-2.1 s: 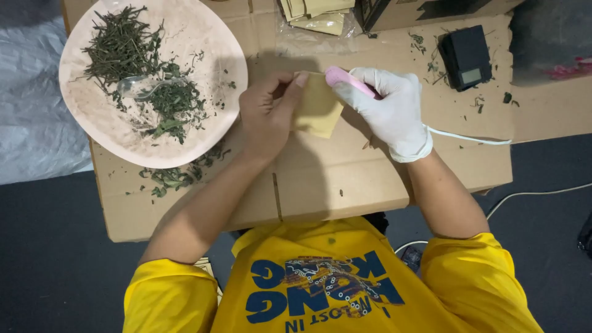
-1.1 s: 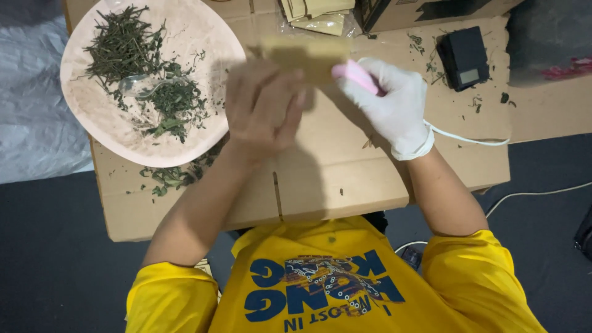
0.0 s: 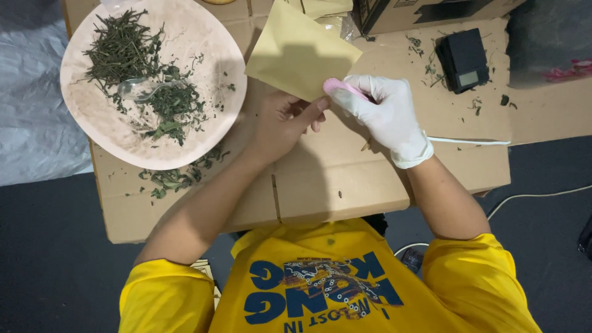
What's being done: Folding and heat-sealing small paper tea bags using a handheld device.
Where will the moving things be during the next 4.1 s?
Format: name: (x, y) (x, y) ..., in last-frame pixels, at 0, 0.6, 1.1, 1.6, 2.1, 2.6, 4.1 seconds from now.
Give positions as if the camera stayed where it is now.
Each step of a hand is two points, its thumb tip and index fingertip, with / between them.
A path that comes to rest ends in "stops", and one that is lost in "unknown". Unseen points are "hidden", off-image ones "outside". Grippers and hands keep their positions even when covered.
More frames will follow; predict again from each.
pink handheld heat sealer: (348, 91) (364, 62) (362, 61) (357, 63) (347, 74) (350, 80) (337, 96)
left hand: (324, 102)/(328, 109) (328, 107)/(324, 120) (319, 92)/(320, 97) (318, 94)/(319, 94) (318, 92)/(319, 96) (306, 87)/(309, 99) (326, 101)/(321, 102)
right hand: (329, 94)/(336, 102) (358, 55)/(373, 97) (356, 54)/(367, 95) (348, 58)/(366, 98) (338, 67)/(363, 107) (335, 79)/(342, 75) (316, 102)/(337, 90)

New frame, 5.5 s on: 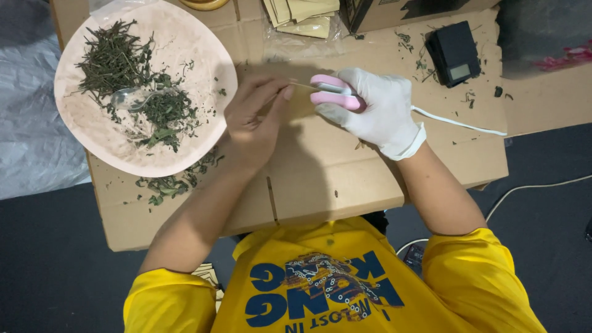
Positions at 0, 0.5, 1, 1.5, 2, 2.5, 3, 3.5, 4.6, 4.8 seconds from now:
tan paper tea bag: (302, 100) (303, 105) (313, 102) (312, 98) (300, 98) (308, 96) (301, 110) hidden (278, 88) (292, 95)
pink handheld heat sealer: (340, 93) (338, 96) (330, 103) (333, 96) (340, 93) (338, 96) (333, 103) (334, 104) (357, 85) (352, 87)
left hand: (289, 88)/(293, 82) (292, 90)/(296, 85) (293, 94)/(295, 88) (294, 94)/(297, 87) (314, 108)/(310, 79) (309, 109)/(312, 89) (312, 114)/(313, 101) (309, 104)/(315, 101) (241, 76)/(246, 102) (263, 89)/(270, 67)
right hand: (316, 104)/(331, 83) (317, 104)/(328, 90) (305, 126)/(315, 82) (309, 122)/(316, 72) (316, 102)/(325, 91) (317, 109)/(327, 85) (314, 113)/(322, 88) (315, 113)/(323, 94) (336, 92)/(336, 80) (329, 96)/(331, 71)

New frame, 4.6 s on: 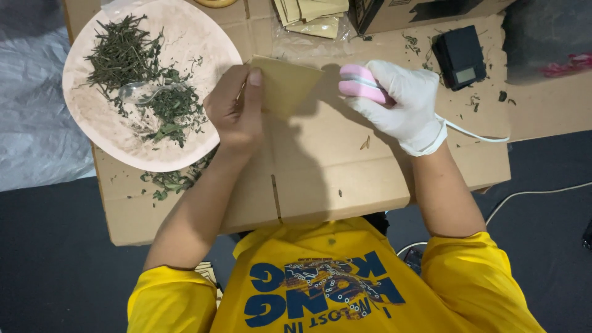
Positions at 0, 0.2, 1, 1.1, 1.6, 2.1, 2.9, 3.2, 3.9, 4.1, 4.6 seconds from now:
tan paper tea bag: (288, 86) (302, 94) (307, 103) (307, 104) (308, 116) (314, 131) (303, 109) (296, 95) (313, 111) (313, 115) (307, 104)
pink handheld heat sealer: (365, 85) (361, 88) (352, 96) (349, 96) (342, 104) (338, 108) (353, 96) (362, 78) (346, 94) stops
left hand: (253, 73)/(255, 99) (273, 86)/(281, 65) (313, 117)/(311, 114) (319, 116)/(314, 110) (327, 117)/(323, 111) (313, 112)/(308, 130) (287, 94)/(270, 127) (282, 88)/(262, 115) (312, 95)/(306, 112) (316, 100)/(308, 114) (322, 106)/(323, 103)
right hand: (345, 92)/(345, 80) (338, 96)/(341, 71) (329, 102)/(339, 91) (327, 106)/(335, 92) (327, 117)/(338, 99) (322, 115)/(332, 99) (333, 107)/(344, 97) (349, 93)/(350, 61) (325, 96)/(330, 85) (326, 98)/(331, 90) (326, 99)/(336, 94)

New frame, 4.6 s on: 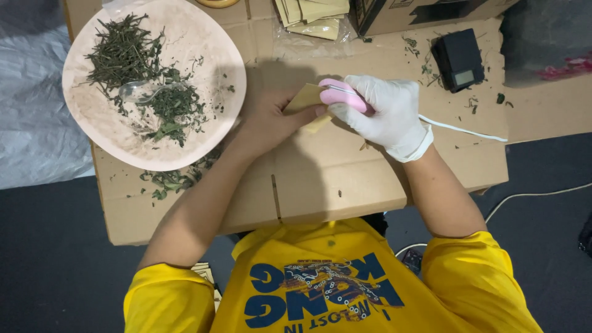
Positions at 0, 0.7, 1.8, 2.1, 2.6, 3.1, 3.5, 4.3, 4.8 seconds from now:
tan paper tea bag: (308, 105) (305, 117) (291, 125) (295, 99) (309, 115) (313, 114) (311, 115) (300, 95) (312, 113)
pink handheld heat sealer: (345, 95) (335, 105) (333, 105) (343, 93) (341, 99) (343, 95) (341, 96) (350, 88) (341, 96)
left hand: (323, 106)/(324, 103) (315, 122)/(314, 113) (283, 137)/(280, 136) (303, 102)/(303, 116) (313, 114)/(307, 126) (312, 101)/(318, 101) (309, 94)/(306, 88) (282, 74)/(279, 72) (311, 96)/(308, 87)
right hand: (328, 99)/(338, 94) (319, 114)/(329, 102) (315, 120)/(325, 111) (322, 104)/(332, 88) (326, 105)/(332, 94) (326, 100)/(331, 89) (326, 101)/(329, 91) (328, 95)/(332, 79) (325, 105)/(333, 93)

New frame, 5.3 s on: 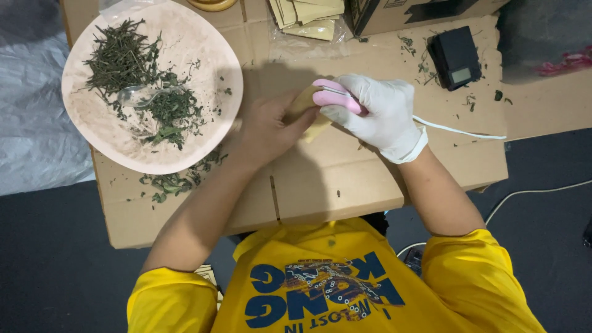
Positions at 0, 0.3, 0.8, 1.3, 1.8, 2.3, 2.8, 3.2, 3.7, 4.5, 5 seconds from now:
tan paper tea bag: (310, 113) (311, 119) (311, 122) (314, 126) (312, 125) (315, 133) (310, 120) (301, 107) (306, 112) (307, 114) (305, 107)
left hand: (317, 108)/(313, 108) (315, 109)/(314, 105) (316, 109)/(314, 107) (314, 107)/(305, 126) (313, 109)/(305, 123) (314, 118)/(311, 123) (311, 106)/(306, 123) (309, 101)/(305, 115) (314, 115)/(315, 112) (315, 117)/(314, 118) (312, 109)/(313, 109)
right hand: (328, 103)/(335, 91) (326, 105)/(332, 96) (324, 106)/(333, 100) (318, 105)/(327, 100) (321, 118)/(334, 88) (318, 116)/(328, 95) (320, 108)/(329, 92) (325, 102)/(331, 93) (317, 103)/(327, 93) (320, 107)/(328, 95) (323, 103)/(330, 88)

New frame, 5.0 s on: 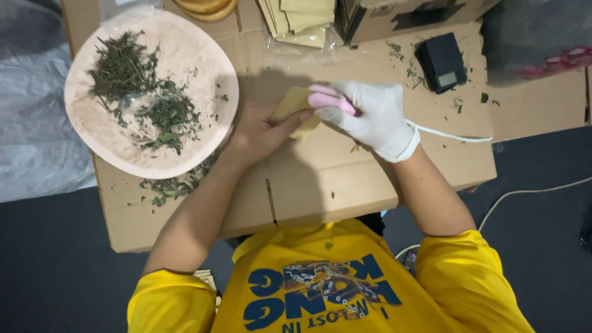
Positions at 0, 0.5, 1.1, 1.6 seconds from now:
tan paper tea bag: (297, 111) (306, 135) (301, 129) (302, 120)
pink handheld heat sealer: (334, 100) (326, 106) (338, 77) (337, 95)
left hand: (304, 113)/(305, 113) (310, 127)/(307, 123) (302, 134)/(292, 138) (285, 97)/(288, 137)
right hand: (313, 107)/(320, 93) (312, 111)/(319, 100) (319, 90)/(332, 67) (341, 84)/(334, 68)

